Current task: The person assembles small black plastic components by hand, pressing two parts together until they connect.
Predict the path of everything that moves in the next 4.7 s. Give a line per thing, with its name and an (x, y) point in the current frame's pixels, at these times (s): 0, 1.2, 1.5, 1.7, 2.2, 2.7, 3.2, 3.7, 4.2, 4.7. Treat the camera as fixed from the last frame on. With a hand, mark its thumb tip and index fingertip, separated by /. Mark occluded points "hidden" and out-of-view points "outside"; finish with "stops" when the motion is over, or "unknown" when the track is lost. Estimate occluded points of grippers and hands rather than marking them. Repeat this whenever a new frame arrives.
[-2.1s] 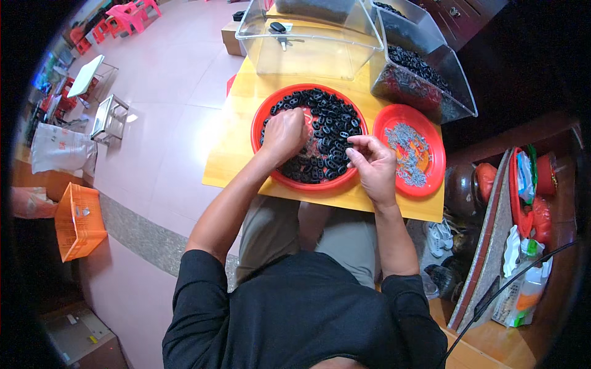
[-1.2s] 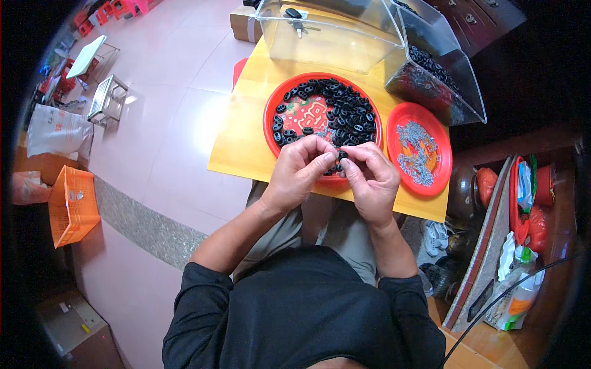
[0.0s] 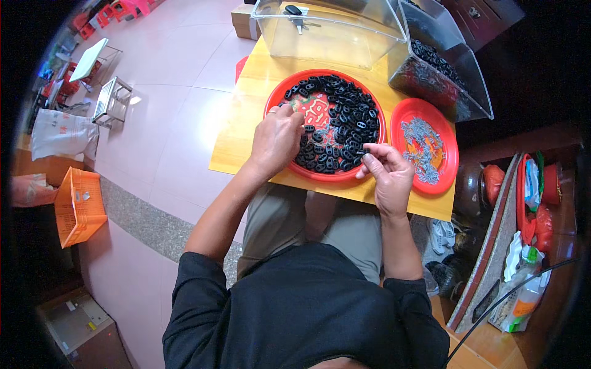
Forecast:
small black plastic insert: (364, 151) (344, 151) (337, 156) (334, 161) (330, 166) hidden hidden hidden hidden hidden
left hand: (301, 128)/(298, 124) (324, 169)/(325, 149) (323, 174)/(319, 153) (323, 176)/(319, 156) (323, 171)/(318, 156) (330, 175)/(320, 162) (326, 173)/(316, 168) (331, 174)/(317, 165) stops
right hand: (366, 156)/(366, 146) (348, 156)/(345, 147) (344, 162)/(339, 154) (342, 165)/(337, 157) (334, 181)/(331, 165) (332, 182)/(335, 165) (330, 179)/(333, 166) (334, 181)/(334, 158) (331, 181)/(333, 165) (331, 181)/(337, 162)

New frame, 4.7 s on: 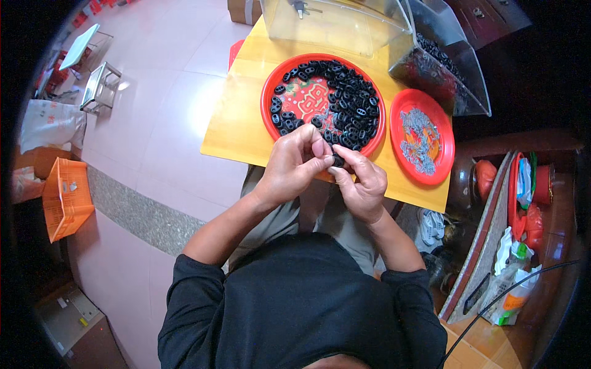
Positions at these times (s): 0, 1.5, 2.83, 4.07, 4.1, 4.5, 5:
small black plastic insert: hidden hidden (311, 107) (339, 88) (344, 91) (362, 117) (358, 120)
left hand: (332, 160)/(315, 155) (278, 160)/(272, 159) (282, 164)/(277, 164) (305, 120)/(302, 118) (307, 116)/(305, 114) (318, 107)/(313, 106) (318, 103)/(315, 101)
right hand: (331, 168)/(339, 148) (300, 137)/(303, 126) (315, 100)/(320, 97) (339, 92)/(339, 86) (345, 96)/(345, 90) (361, 123)/(361, 117) (357, 125)/(359, 118)

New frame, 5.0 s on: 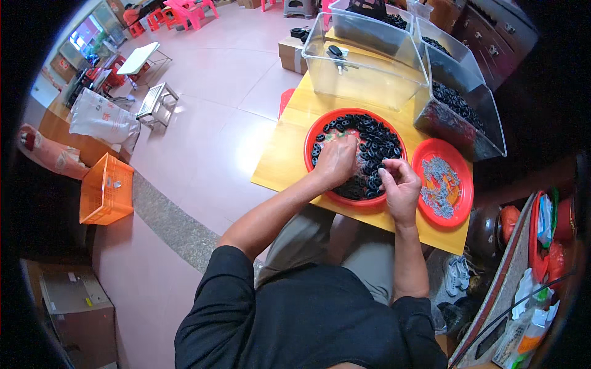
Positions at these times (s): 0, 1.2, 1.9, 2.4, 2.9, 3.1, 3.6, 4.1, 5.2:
small black plastic insert: (382, 166) (367, 177) (390, 174) (390, 175) (380, 181) (383, 182) (375, 184) (375, 185) (368, 187)
black oval plastic housing: hidden hidden hidden (361, 157) (365, 177) (362, 177) (361, 179) (361, 180) (362, 185)
left hand: (352, 151)/(350, 150) (361, 176)/(356, 181) (342, 148)/(340, 142) (360, 163)/(357, 157) (359, 179)/(359, 180) (359, 179)/(359, 177) (357, 182)/(356, 180) (358, 183)/(357, 181) (358, 188)/(358, 192)
right hand: (381, 170)/(383, 165) (368, 182)/(368, 174) (389, 178)/(391, 168) (389, 178)/(391, 171) (379, 186)/(381, 179) (382, 186)/(384, 178) (374, 190)/(377, 183) (375, 190)/(377, 184) (370, 191)/(372, 185)

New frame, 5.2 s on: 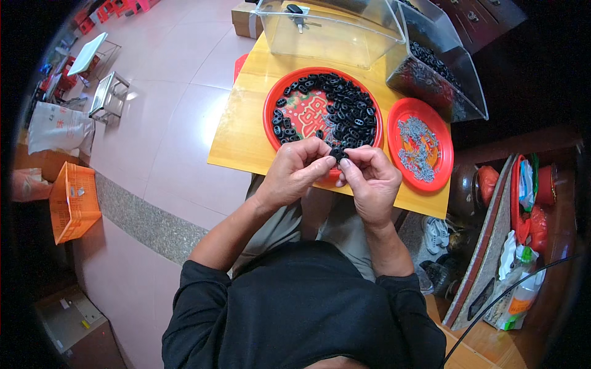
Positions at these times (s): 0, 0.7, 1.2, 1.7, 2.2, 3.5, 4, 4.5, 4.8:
black oval plastic housing: (335, 154) (335, 185) (351, 173) hidden hidden hidden hidden hidden hidden
left hand: (332, 159)/(331, 162) (329, 187)/(325, 191) (335, 180)/(330, 188) (283, 165)/(281, 172) (288, 170)/(287, 177) (302, 154)/(297, 159) (300, 154)/(294, 153) stops
right hand: (346, 161)/(348, 154) (336, 192)/(329, 176) (353, 178)/(351, 167) (474, 76)/(478, 71) (325, 135)/(326, 134) (336, 122)/(337, 122) (323, 123)/(328, 124) (329, 115)/(332, 114) (334, 117)/(331, 113)

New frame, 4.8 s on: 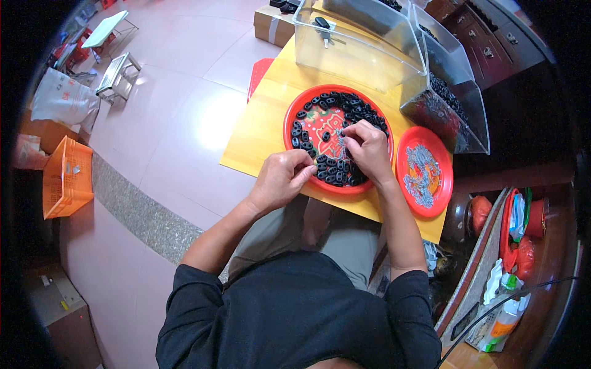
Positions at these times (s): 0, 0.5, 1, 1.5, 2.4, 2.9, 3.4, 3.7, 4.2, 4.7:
tiny metal spring: hidden hidden (350, 134) (341, 151) hidden hidden hidden hidden hidden (298, 144)
left hand: (313, 167)/(308, 167) (314, 169)/(309, 167) (317, 168)/(310, 167) (336, 158)/(335, 147) (303, 146)/(299, 152) (308, 148)/(305, 153) (278, 139)/(281, 148) (271, 137)/(273, 145) (279, 131)/(280, 135) (295, 146)/(296, 148)
right hand: (350, 136)/(348, 133) (352, 135)/(354, 133) (355, 138)/(354, 132) (346, 148)/(349, 139) (346, 173)/(351, 168) (339, 181)/(344, 175) (320, 159)/(314, 149) (335, 166)/(325, 160) (309, 133)/(310, 128) (320, 141)/(321, 146)

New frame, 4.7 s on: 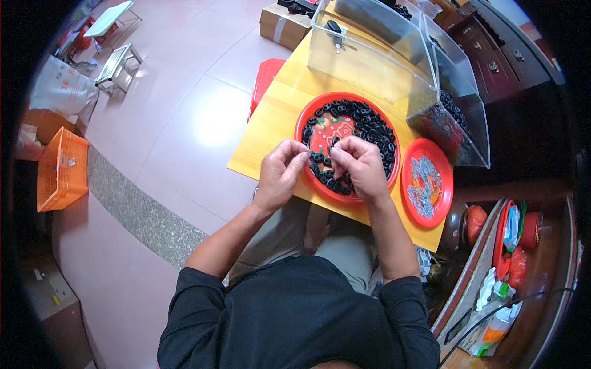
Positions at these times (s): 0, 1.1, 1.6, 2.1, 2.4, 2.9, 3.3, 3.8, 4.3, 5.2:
small black plastic insert: (332, 148) (349, 176) (357, 177) (351, 184) (350, 188) (376, 185) (382, 182) (373, 192) (366, 191) (352, 192)
black oval plastic housing: hidden hidden hidden hidden hidden hidden (352, 178) (363, 198) (354, 199) (349, 200)
tiny metal spring: (309, 151) (347, 177) (346, 176) (346, 182) (349, 187) (355, 189) (361, 191) (368, 192) (362, 193) hidden
left hand: (306, 154)/(307, 155) (342, 173)/(342, 178) (344, 176)/(342, 184) (344, 181)/(340, 188) (345, 186)/(342, 187) (330, 147)/(327, 140) (347, 175)/(345, 168) (357, 198)/(355, 191) (347, 202)/(350, 192) (343, 202)/(343, 194)
right hand: (332, 150)/(333, 154) (350, 179)/(350, 184) (355, 181)/(353, 188) (350, 186)/(349, 188) (357, 185)/(353, 187) (376, 186)/(373, 190) (382, 185)/(384, 185) (374, 194)/(376, 194) (371, 196)/(371, 195) (357, 195)/(358, 197)

